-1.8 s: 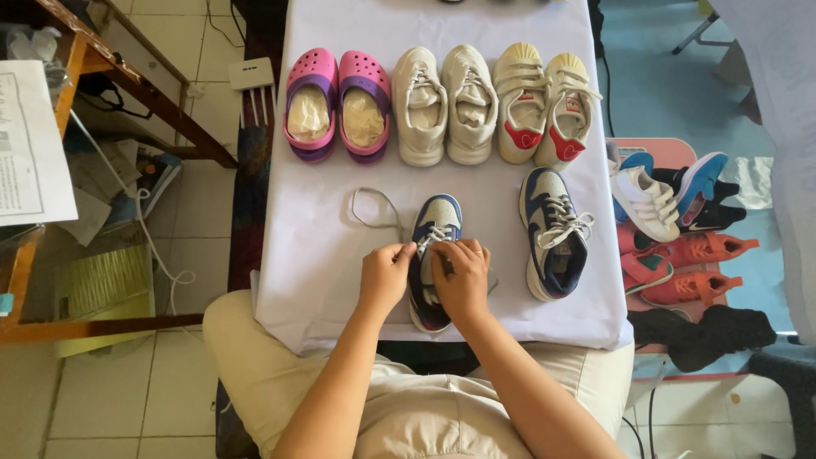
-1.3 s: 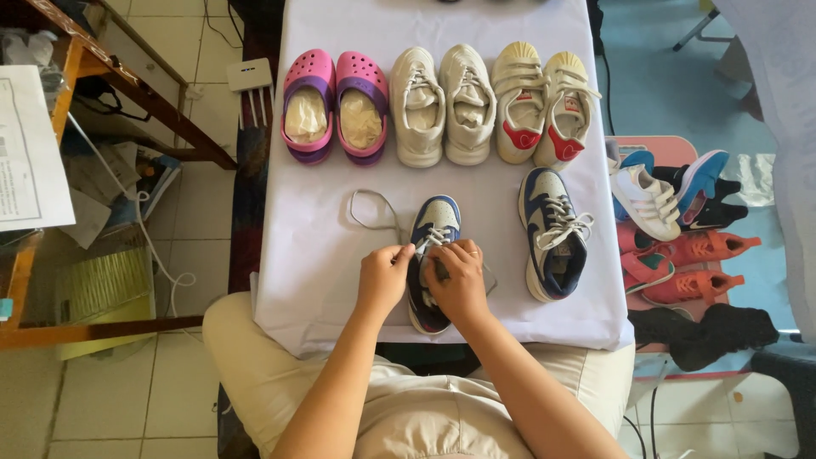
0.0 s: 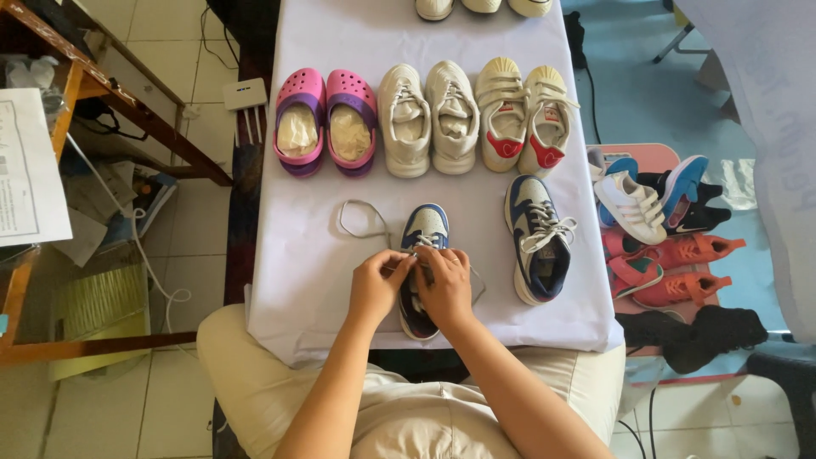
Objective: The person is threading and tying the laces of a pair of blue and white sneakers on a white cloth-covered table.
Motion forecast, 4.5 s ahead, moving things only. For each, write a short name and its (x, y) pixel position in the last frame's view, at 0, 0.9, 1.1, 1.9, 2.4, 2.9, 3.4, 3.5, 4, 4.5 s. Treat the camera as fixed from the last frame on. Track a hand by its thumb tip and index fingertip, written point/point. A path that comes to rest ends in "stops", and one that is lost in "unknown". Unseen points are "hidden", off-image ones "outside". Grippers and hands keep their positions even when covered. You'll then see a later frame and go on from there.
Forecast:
left hand: (410, 261)/(408, 259) (377, 264)/(382, 260) (347, 256)/(350, 255) (375, 248)/(366, 236) (411, 267)/(408, 264) (367, 259)/(363, 260) (333, 261)/(331, 262) (328, 263)/(325, 263) (347, 266)/(344, 266) (411, 263)/(412, 258)
right hand: (415, 265)/(415, 248) (430, 273)/(442, 254) (429, 273)/(443, 254) (430, 272)/(445, 254) stops

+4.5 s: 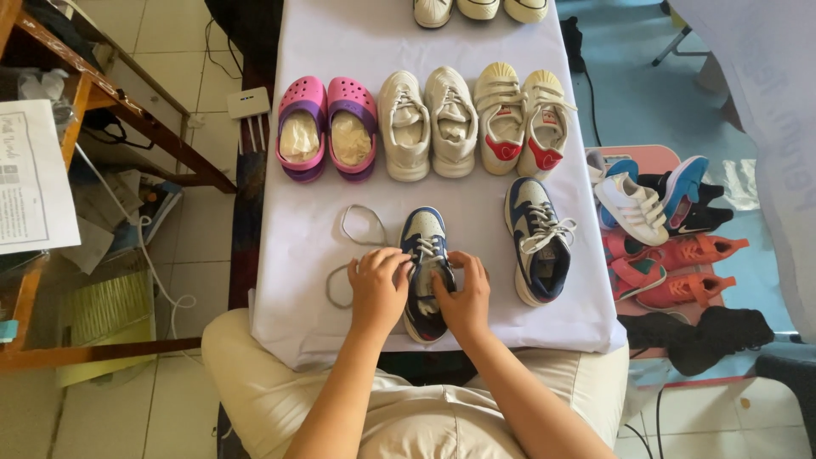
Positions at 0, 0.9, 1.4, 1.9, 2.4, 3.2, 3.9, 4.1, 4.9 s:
left hand: (410, 266)/(411, 260) (420, 267)/(417, 268) (413, 270)/(410, 271) (408, 264)/(406, 272) (374, 265)/(367, 273) (359, 276)/(351, 265) (392, 268)/(380, 253) (384, 269)/(379, 253) (376, 256)/(380, 244)
right hand: (434, 274)/(449, 256) (451, 280)/(459, 256) (444, 276)/(448, 258) (443, 278)/(447, 258) (446, 278)/(446, 260) (446, 278)/(448, 262) (445, 277)/(447, 261) stops

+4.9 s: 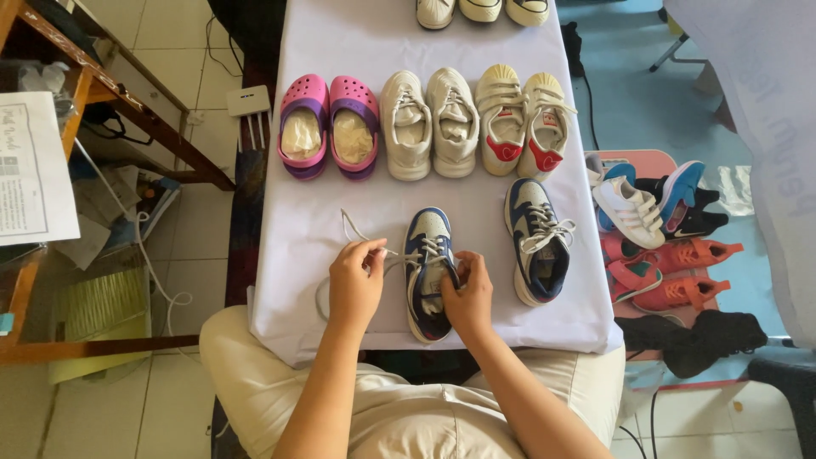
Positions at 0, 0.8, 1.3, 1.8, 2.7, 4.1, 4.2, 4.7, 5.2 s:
grey shoelace: (390, 256) (376, 274) (378, 274) (379, 274) (379, 273) (430, 259) (432, 259) (448, 263) (456, 266)
left hand: (383, 254)/(387, 242) (437, 265)/(438, 263) (441, 270)/(441, 272) (442, 275)/(442, 275) (443, 273)/(444, 273) (448, 270)/(444, 266) (449, 270)/(444, 262) (450, 272)/(440, 258) (447, 271)/(437, 256)
right hand: (445, 275)/(456, 258) (451, 274)/(453, 267) (461, 270)/(460, 267) (458, 273)/(459, 265) (466, 271)/(460, 265) (460, 269)/(456, 269) (463, 269)/(458, 271) (543, 251)/(537, 252) (626, 258)/(629, 267)

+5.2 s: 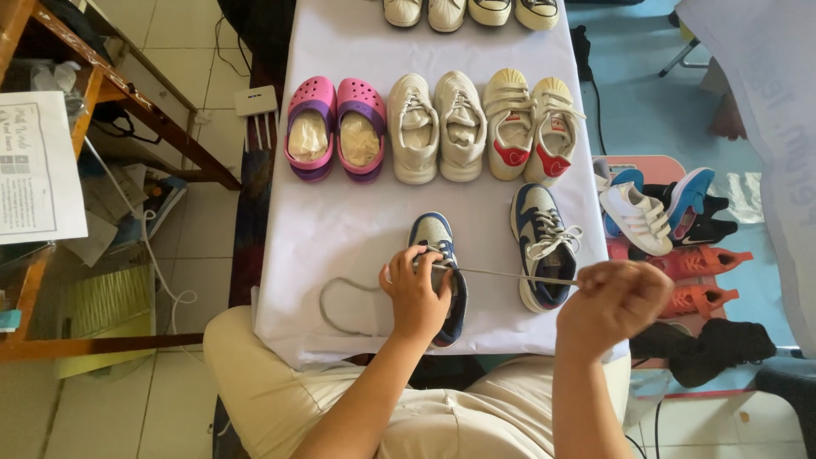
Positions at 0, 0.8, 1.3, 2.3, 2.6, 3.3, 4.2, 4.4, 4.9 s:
grey shoelace: (459, 269) (443, 263) (452, 267) (442, 263) stops
left hand: (449, 274)/(439, 259) (448, 275)/(433, 250) (447, 277)/(422, 244) (446, 276)/(431, 250) (433, 274)/(433, 252) (426, 268)/(424, 265) (425, 265)/(431, 258) (428, 264)/(431, 263) (426, 261)/(421, 269)
right hand: (630, 263)/(633, 272) (465, 275)/(467, 285) (560, 247)/(548, 258) (480, 270)/(482, 247) (470, 274)/(461, 253) (465, 272)/(457, 273) (467, 274)/(461, 262) (466, 273)/(461, 269) (463, 268)/(460, 268)

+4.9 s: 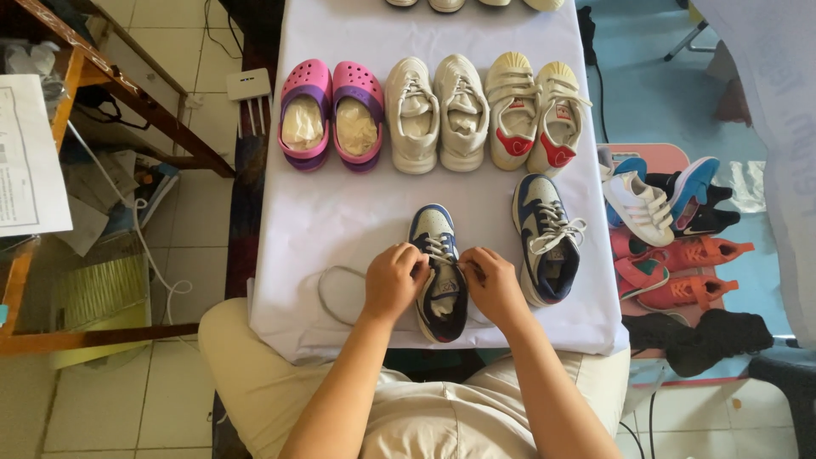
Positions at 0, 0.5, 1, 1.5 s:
blue and white sneaker: (439, 272) (442, 272) (437, 276) (424, 262)
left hand: (425, 256)/(419, 265) (429, 255)/(421, 258) (422, 275)/(409, 289) (406, 251)/(395, 271)
right hand: (463, 264)/(460, 264) (470, 264)/(463, 269) (506, 253)/(509, 271) (550, 232)/(543, 248)

